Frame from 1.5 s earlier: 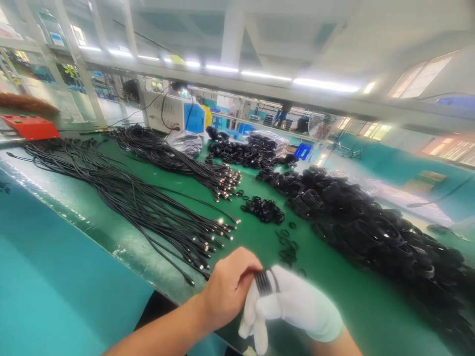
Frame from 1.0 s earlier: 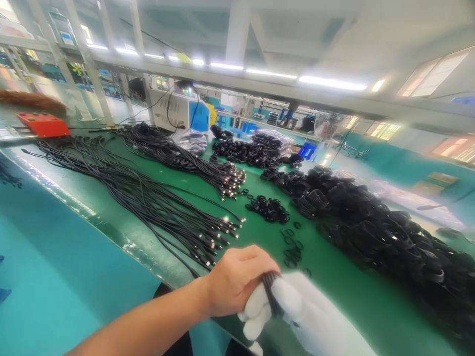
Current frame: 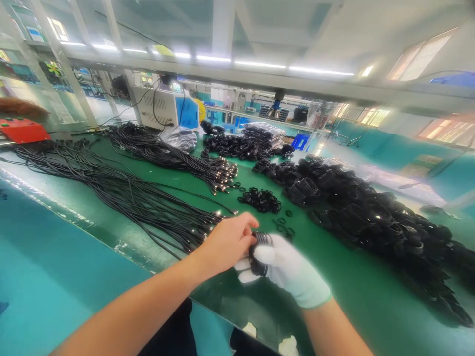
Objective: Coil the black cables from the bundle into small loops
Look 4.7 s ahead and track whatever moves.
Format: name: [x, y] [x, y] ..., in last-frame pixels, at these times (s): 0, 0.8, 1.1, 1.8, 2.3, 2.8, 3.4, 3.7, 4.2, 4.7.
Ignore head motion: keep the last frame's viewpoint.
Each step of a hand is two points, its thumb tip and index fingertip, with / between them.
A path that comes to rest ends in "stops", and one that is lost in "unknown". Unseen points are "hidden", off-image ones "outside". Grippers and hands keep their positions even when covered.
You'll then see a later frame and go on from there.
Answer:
black cable: [259, 253] [261, 255] [323, 228] [298, 231] [285, 242] [281, 237] [264, 241] [289, 244] [276, 245] [264, 234]
small black elastic band: hidden hidden hidden [274, 227] [262, 243] [257, 241] [256, 251] [263, 251] [273, 231] hidden
left hand: [251, 239]/[260, 230] [252, 242]/[253, 238] [255, 225]/[253, 227] [273, 227]/[270, 232] [257, 231]/[253, 238] [253, 252]/[264, 237] [258, 253]/[258, 250] [258, 247]/[258, 254] [271, 233]/[283, 227] [263, 218]/[265, 220]
right hand: [257, 252]/[243, 247] [250, 255]/[246, 258] [319, 219]/[306, 215] [287, 223]/[285, 217] [281, 256]/[268, 239] [269, 246]/[264, 224] [260, 253]/[258, 229] [282, 270]/[272, 240] [282, 247]/[261, 237] [265, 240]/[258, 224]

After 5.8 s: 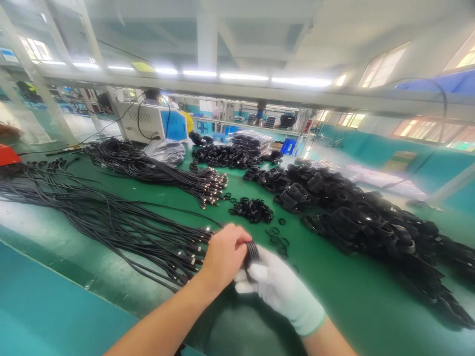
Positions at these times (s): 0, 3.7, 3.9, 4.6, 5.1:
black cable: hidden [155, 212] [180, 202] [240, 266] [243, 239]
left hand: [240, 245]/[249, 242] [136, 202]/[145, 200] [159, 194]/[173, 191] [242, 251]/[239, 259] [219, 242]/[222, 243]

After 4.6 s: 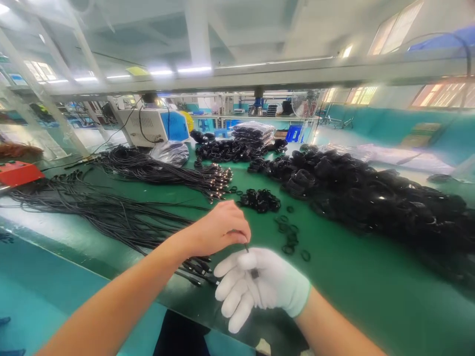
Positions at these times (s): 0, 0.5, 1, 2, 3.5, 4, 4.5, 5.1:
black cable: [248, 252] [250, 227] [272, 277] [272, 250] [271, 257] [254, 270] [256, 261] [250, 256]
left hand: [249, 238]/[247, 246] [228, 233]/[231, 234] [250, 293]/[243, 301] [242, 273]/[240, 285] unknown
right hand: [242, 262]/[220, 274] [298, 219]/[285, 220] [288, 207]/[276, 206] [277, 217]/[266, 220] [277, 241]/[255, 234] [247, 265]/[233, 263] [259, 243]/[243, 233] [239, 250]/[232, 245]

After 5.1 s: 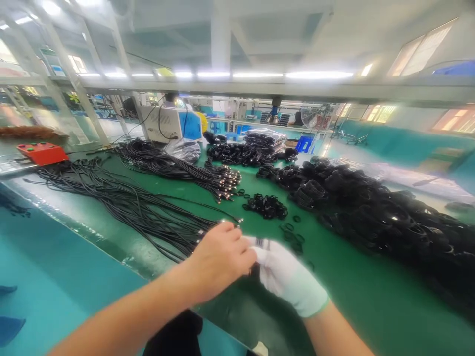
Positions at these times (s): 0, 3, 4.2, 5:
black cable: [259, 255] [250, 265] [246, 264] [291, 238]
left hand: [252, 261]/[242, 263] [238, 251]/[256, 255] [239, 251]/[241, 245] [247, 233]/[251, 228]
right hand: [249, 248]/[243, 243] [247, 275]/[235, 239] [233, 268]/[227, 268] [284, 233]/[277, 227]

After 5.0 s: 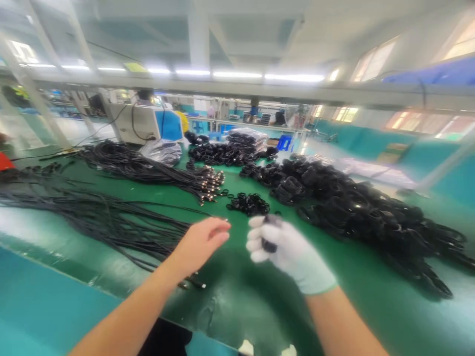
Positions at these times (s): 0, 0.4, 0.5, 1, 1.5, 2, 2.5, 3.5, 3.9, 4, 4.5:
black cable: [270, 234] [310, 222] [307, 222] [267, 237] [258, 245] [244, 252] [264, 252] [246, 246] [243, 242] [239, 243] [235, 250]
small black elastic band: hidden hidden [272, 225] [249, 246] [236, 271] [247, 266] [248, 266] hidden hidden hidden hidden
left hand: [229, 234]/[233, 228] [270, 234]/[271, 234] [270, 231]/[269, 232] [252, 239]/[247, 248] [228, 270]/[233, 270] [245, 282]/[251, 246] [238, 257]/[242, 267] [245, 238]/[250, 229] [241, 243]/[238, 243] [244, 249]/[240, 249] [225, 245]/[238, 236]
right hand: [263, 231]/[257, 225] [305, 211]/[298, 209] [302, 212]/[295, 210] [254, 231]/[255, 228] [247, 261]/[243, 245] [237, 269]/[242, 228] [256, 273]/[249, 247] [249, 239]/[236, 237] [241, 257]/[237, 232] [238, 260]/[234, 235] [235, 266]/[228, 241]

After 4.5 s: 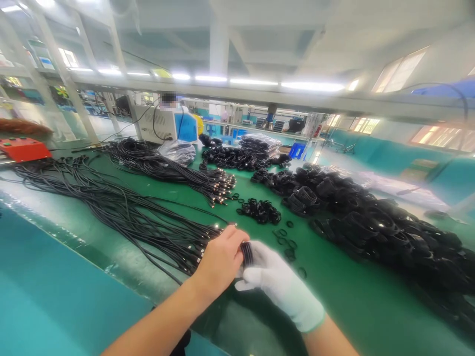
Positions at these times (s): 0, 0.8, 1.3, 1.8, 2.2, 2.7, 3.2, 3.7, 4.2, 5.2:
black cable: [246, 256] [294, 239] [359, 273] [361, 275] [365, 274] [399, 280] hidden hidden hidden hidden
black cable: hidden hidden hidden hidden hidden hidden hidden hidden [125, 217] [138, 217]
left hand: [235, 251]/[249, 243] [235, 227]/[231, 221] [244, 245]/[240, 244] unknown
right hand: [247, 274]/[239, 247] [304, 239]/[291, 230] [372, 294]/[362, 259] [374, 290]/[368, 275] [374, 285]/[382, 259] [421, 303]/[417, 292] [348, 278]/[340, 277] [232, 254]/[231, 242] [211, 241]/[208, 232] [201, 264]/[199, 264]

